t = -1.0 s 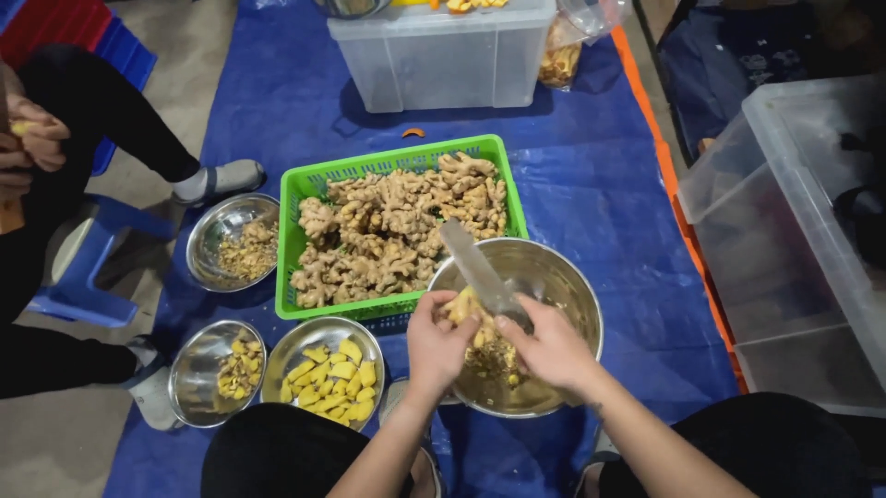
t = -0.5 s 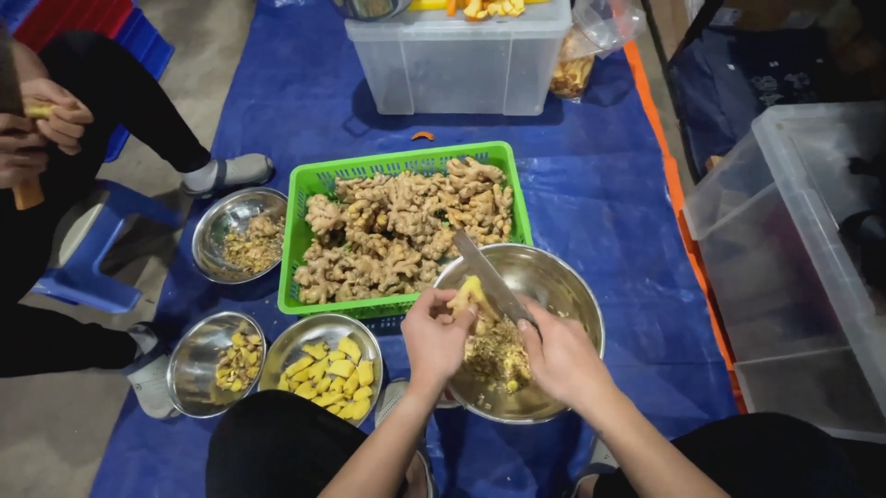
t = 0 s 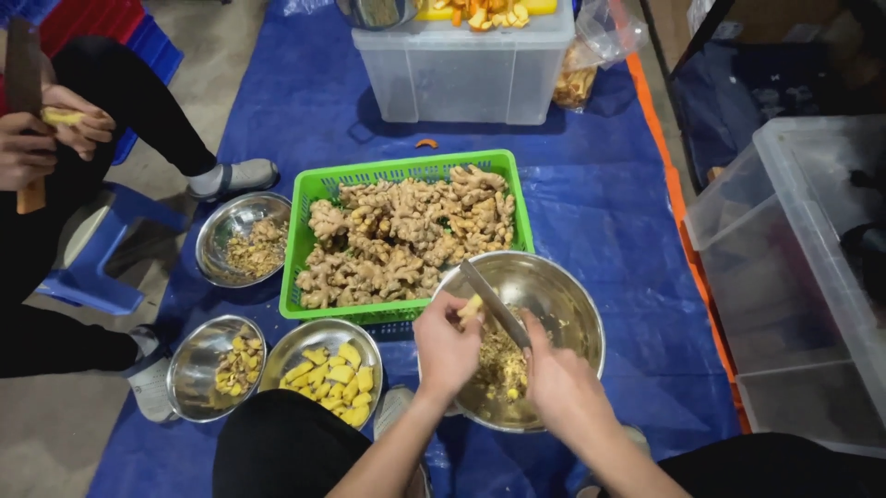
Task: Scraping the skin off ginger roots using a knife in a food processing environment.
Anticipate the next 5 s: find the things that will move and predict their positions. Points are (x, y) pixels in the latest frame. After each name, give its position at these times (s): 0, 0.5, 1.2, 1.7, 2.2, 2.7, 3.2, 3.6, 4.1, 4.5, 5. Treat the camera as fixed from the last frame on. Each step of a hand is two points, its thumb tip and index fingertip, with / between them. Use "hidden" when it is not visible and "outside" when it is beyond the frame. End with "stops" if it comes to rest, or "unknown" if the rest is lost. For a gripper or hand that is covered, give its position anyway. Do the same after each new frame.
broad-bladed knife: (497, 307) (503, 312) (497, 335) (518, 269) (495, 295) (495, 284) (509, 281) (518, 283) (506, 289) (500, 284) (507, 281)
partly peeled ginger piece: (469, 308) (475, 308) (478, 305) (482, 303) (494, 335) (481, 313) (481, 312) (504, 325) (476, 318) (491, 317) (499, 317)
left hand: (477, 312)/(478, 313) (482, 312)/(480, 315) (477, 316)/(477, 310) (490, 321)/(485, 294) (519, 343)/(507, 320) (501, 319)/(501, 308) (513, 328)/(502, 314) (519, 329)/(509, 307) (519, 326)/(505, 317) (512, 333)/(499, 321) (516, 338)/(507, 323)
right hand: (530, 355)/(528, 311) (526, 354)/(525, 314) (513, 363)/(518, 322) (533, 315)/(537, 354) (520, 333)/(506, 294) (516, 328)/(512, 292) (518, 330)/(522, 295) (536, 326)/(531, 307) (526, 326)/(526, 271) (524, 330)/(514, 286) (530, 321)/(531, 337)

